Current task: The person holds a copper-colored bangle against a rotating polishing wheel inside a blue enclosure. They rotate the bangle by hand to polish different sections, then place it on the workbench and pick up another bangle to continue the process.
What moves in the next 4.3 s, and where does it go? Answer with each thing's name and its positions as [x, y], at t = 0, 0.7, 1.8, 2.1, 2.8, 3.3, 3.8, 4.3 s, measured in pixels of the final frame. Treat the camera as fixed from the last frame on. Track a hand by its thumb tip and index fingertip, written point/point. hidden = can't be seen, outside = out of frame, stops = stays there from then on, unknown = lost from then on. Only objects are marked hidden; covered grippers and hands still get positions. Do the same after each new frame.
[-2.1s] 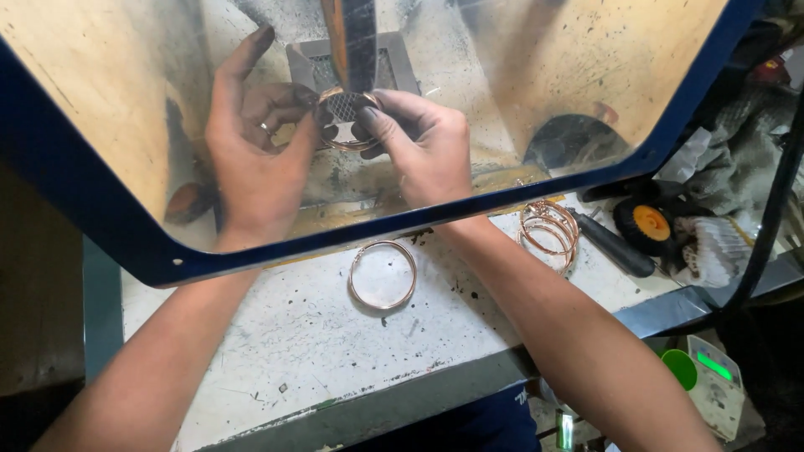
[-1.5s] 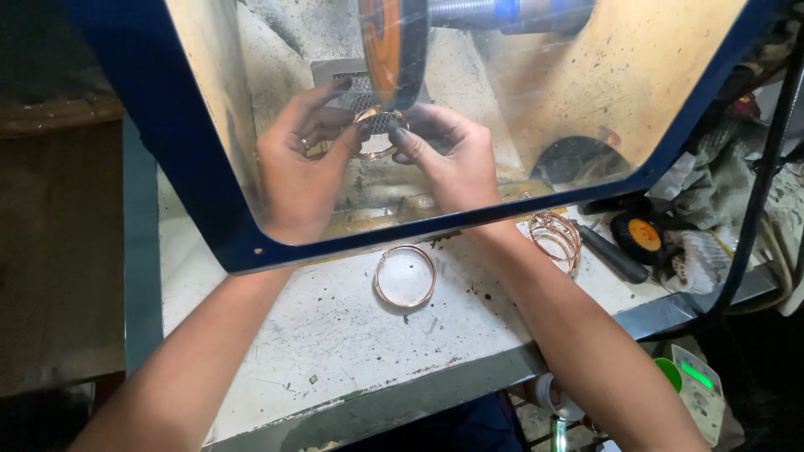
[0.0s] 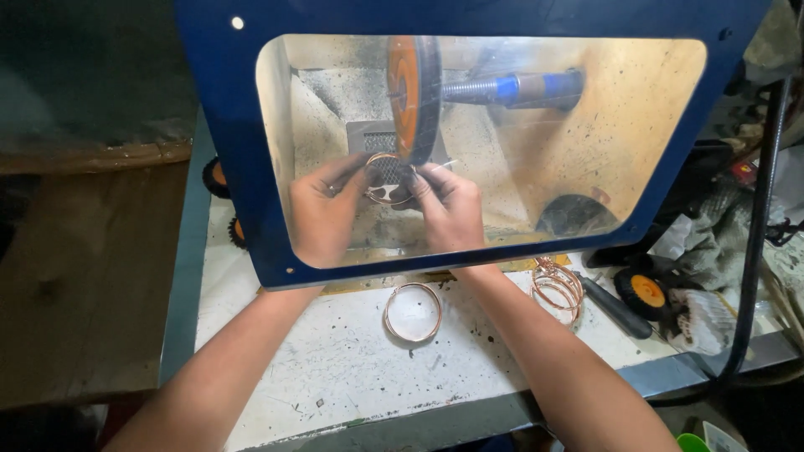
copper-colored bangle: [391, 180] [389, 178] [409, 213] [487, 289] [551, 305] [572, 327] [561, 292] hidden
bunch of copper-colored bangles: [557, 291] [557, 291] [557, 291] [557, 291] [537, 305] [549, 327] [541, 291] [556, 292]
left hand: [370, 168]/[368, 151] [372, 158]/[375, 147] [381, 165]/[381, 161] [352, 159]/[371, 154] [365, 167]/[387, 174] [362, 168]/[385, 170] [363, 165]/[386, 169] [372, 158]/[391, 196]
right hand: [403, 175]/[391, 169] [399, 176]/[391, 168] [408, 221]/[411, 213] [488, 321]/[492, 295] [546, 341]/[579, 278] [554, 369]/[612, 306] [540, 328]/[571, 271] [418, 283]/[411, 273]

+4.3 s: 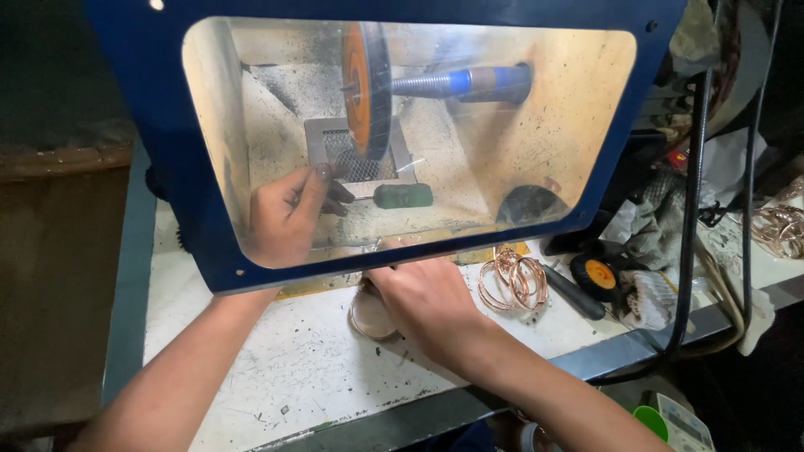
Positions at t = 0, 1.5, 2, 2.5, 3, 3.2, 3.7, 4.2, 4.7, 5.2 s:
copper-colored bangle: [373, 311] [346, 178] [346, 173] [350, 175] [349, 172] [351, 172] [358, 175] [357, 178] [359, 178] [351, 174]
left hand: [328, 156]/[350, 194] [368, 208]/[330, 153] [370, 196]/[353, 161] [369, 197]/[350, 158] [376, 201]/[357, 167] [379, 201]/[360, 170] [374, 200]/[353, 160] [375, 198]/[352, 157] [380, 196]/[350, 162] [388, 192]/[366, 174]
right hand: [382, 281]/[374, 271] [345, 198]/[343, 184] [356, 179]/[350, 169] [367, 179]/[360, 170] [357, 182]/[351, 174] [356, 186]/[352, 179] [364, 172]/[359, 170] [367, 173]/[363, 172] [374, 173]/[366, 171] [359, 188]/[354, 187]

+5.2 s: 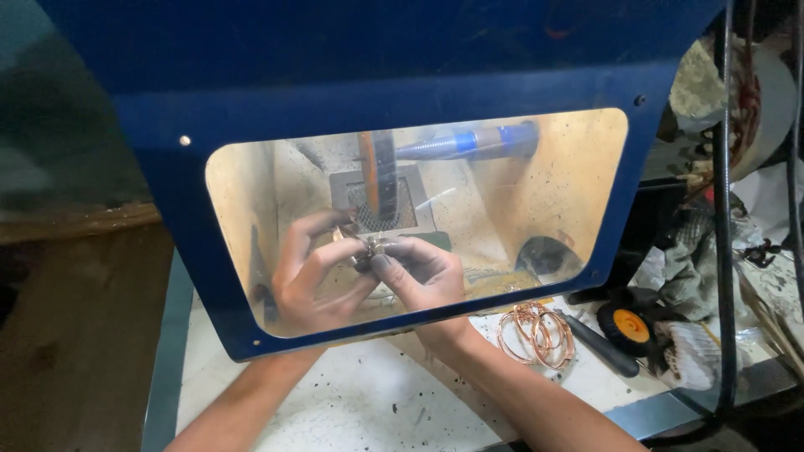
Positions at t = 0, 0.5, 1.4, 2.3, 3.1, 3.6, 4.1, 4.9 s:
left hand: [392, 256]/[369, 243] [381, 252]/[357, 214] [379, 245]/[346, 208] [388, 251]/[357, 227] [386, 248]/[356, 216] [397, 243]/[357, 222] [384, 250]/[356, 229] [378, 245]/[340, 205]
right hand: [364, 253]/[361, 251] [376, 237]/[367, 226] [385, 233]/[373, 223] [366, 252]/[360, 244] [384, 233]/[371, 226] [376, 242]/[364, 237] [368, 248]/[363, 241] [379, 229]/[368, 226]

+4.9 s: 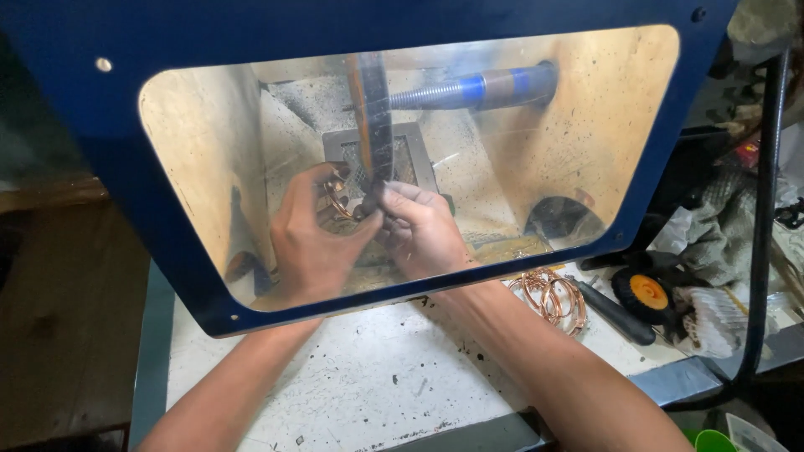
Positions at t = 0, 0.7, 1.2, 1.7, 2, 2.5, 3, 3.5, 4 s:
copper-colored bangle: [352, 198] [357, 207] [360, 199] [354, 191] [357, 203] [364, 209] [359, 208] [348, 195] [337, 190]
left hand: [375, 209]/[331, 164] [389, 220]/[338, 186] [395, 209]/[348, 177] [392, 211]/[345, 171] [393, 223]/[347, 179] [370, 242]/[361, 200] [338, 205]/[351, 197] [328, 189]/[333, 185] [316, 186]/[322, 179]
right hand: [376, 192]/[364, 188] [367, 209]/[355, 211] [370, 198]/[359, 202] [367, 189]/[357, 188] [362, 207]/[355, 203] [381, 211]/[376, 202] [375, 212]/[370, 205] [397, 219]/[396, 189] [426, 233]/[406, 199]

